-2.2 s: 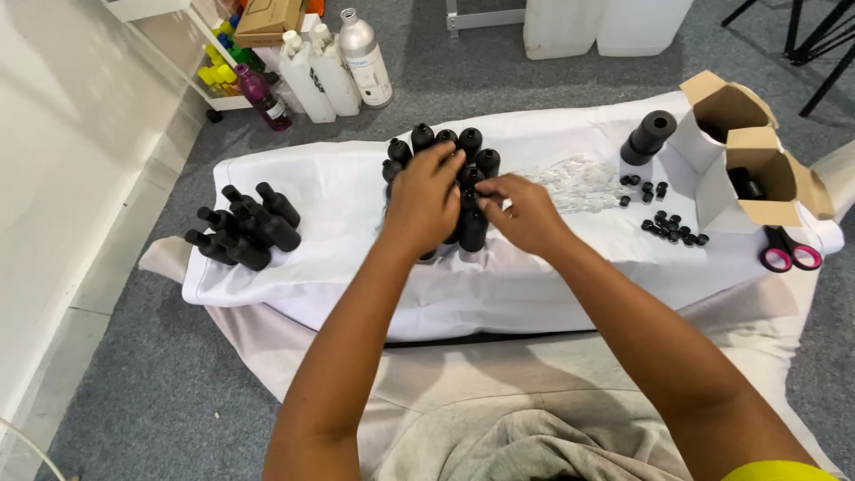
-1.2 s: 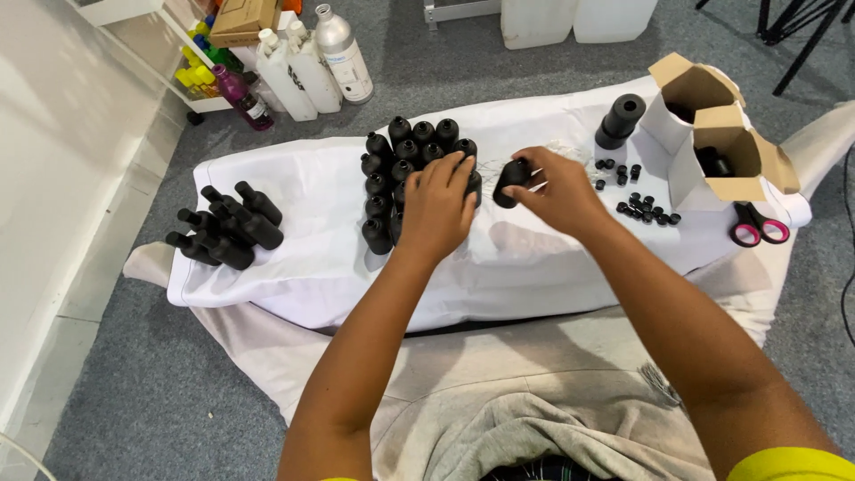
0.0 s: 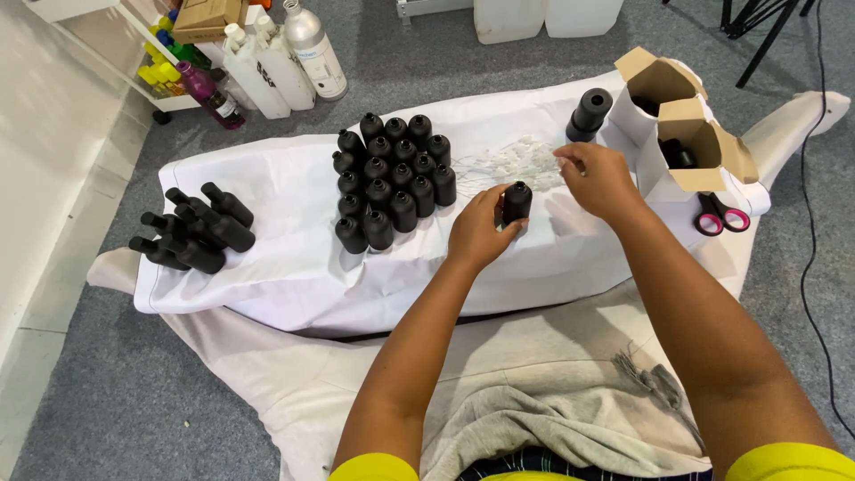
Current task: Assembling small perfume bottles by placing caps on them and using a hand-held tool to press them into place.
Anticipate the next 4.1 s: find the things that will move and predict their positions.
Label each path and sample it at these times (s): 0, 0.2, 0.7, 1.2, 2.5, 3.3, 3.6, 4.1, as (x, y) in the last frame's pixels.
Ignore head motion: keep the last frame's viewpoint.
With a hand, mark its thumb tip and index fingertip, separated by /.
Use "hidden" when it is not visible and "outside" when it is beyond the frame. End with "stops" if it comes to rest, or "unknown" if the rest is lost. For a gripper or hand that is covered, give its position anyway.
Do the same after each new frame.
left hand: (520, 226)/(508, 188) (518, 225)/(505, 189) (534, 210)/(517, 171) (534, 212)/(519, 179) (534, 211)/(521, 175) (526, 205)/(493, 156) (527, 205)/(495, 158) (519, 205)/(501, 168)
right hand: (567, 166)/(560, 157) (568, 175)/(561, 167) (553, 193)/(548, 181) (561, 176)/(562, 164) (565, 177)/(564, 162) (510, 185)/(503, 171) (518, 176)/(502, 167) (496, 183)/(497, 170)

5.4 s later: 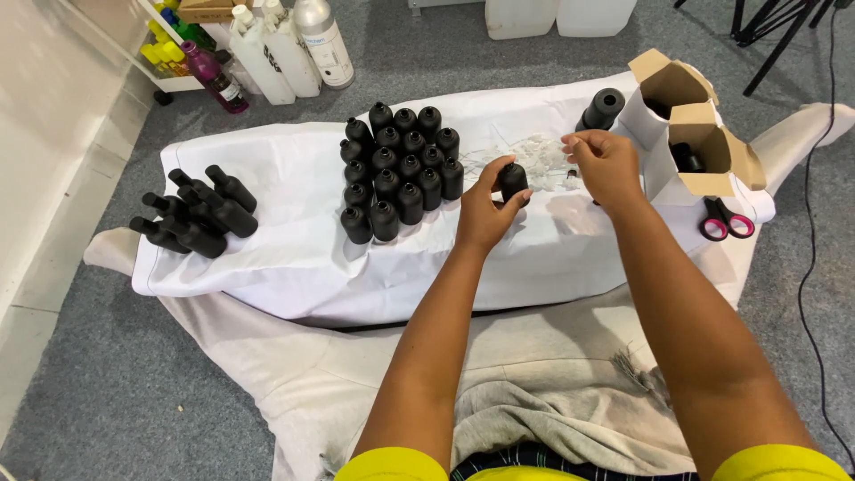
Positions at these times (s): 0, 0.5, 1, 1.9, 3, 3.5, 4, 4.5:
clear spray pump with dip tube: hidden hidden (563, 167) (639, 107) (631, 80) (627, 76) (608, 84) (579, 90)
right hand: (573, 142)/(566, 141) (553, 183)/(562, 174) (559, 172)/(565, 163) (639, 108)/(641, 101) (627, 88)/(632, 69) (625, 86)/(627, 63) (607, 96)/(605, 73) (579, 99)/(575, 78)

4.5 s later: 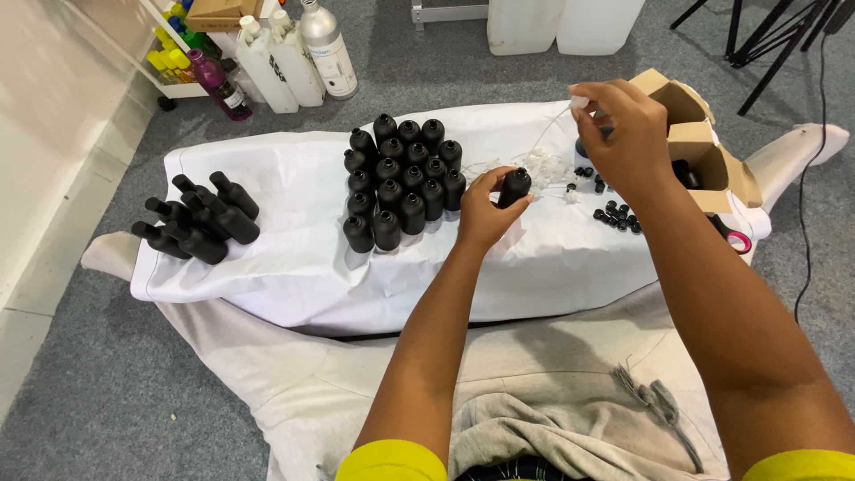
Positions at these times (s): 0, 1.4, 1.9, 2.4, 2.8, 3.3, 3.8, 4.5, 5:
clear spray pump with dip tube: (578, 103) (539, 129) (537, 133) (539, 134) (539, 130) (532, 143) (538, 143) (534, 147) (532, 147)
right hand: (578, 112)/(575, 92) (547, 128)/(532, 118) (546, 130)/(530, 120) (551, 133)/(532, 122) (547, 132)/(536, 112) (531, 146)/(531, 133) (537, 148)/(537, 135) (535, 151)/(533, 138) (534, 149)/(529, 136)

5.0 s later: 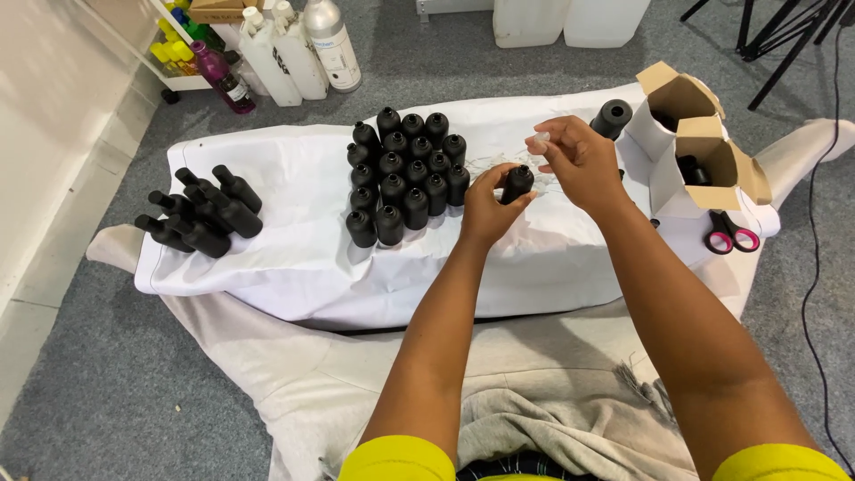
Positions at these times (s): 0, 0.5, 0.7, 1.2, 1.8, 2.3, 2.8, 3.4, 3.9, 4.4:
clear spray pump with dip tube: (538, 142) (538, 143) (538, 144) (534, 144) (532, 146) (526, 154) stops
right hand: (540, 143)/(536, 130) (543, 142)/(536, 128) (542, 143)/(536, 130) (537, 143)/(530, 130) (535, 143)/(531, 131) (529, 153)/(521, 140) (530, 153)/(522, 141) (529, 148)/(526, 137) (532, 155)/(531, 140) (533, 156)/(531, 142)

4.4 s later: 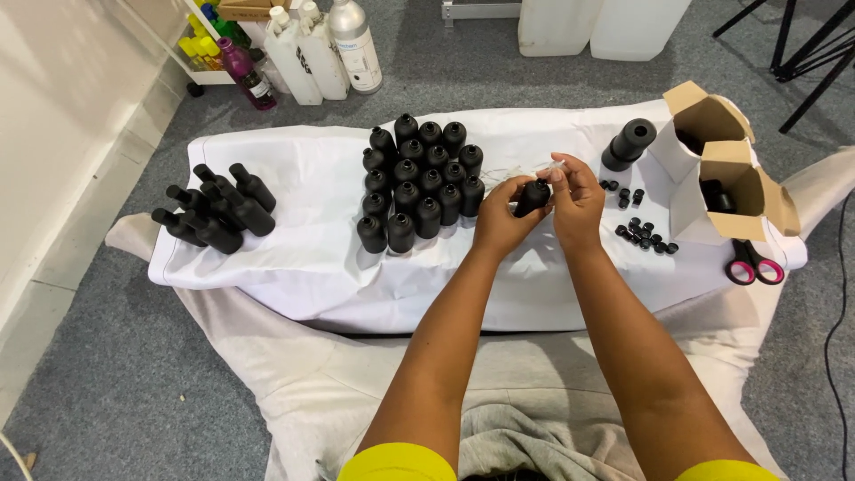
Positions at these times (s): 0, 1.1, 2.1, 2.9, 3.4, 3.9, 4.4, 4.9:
right hand: (554, 170)/(553, 155) (553, 171)/(549, 162) (553, 171)/(548, 163) (554, 173)/(540, 164) (555, 173)/(539, 170) stops

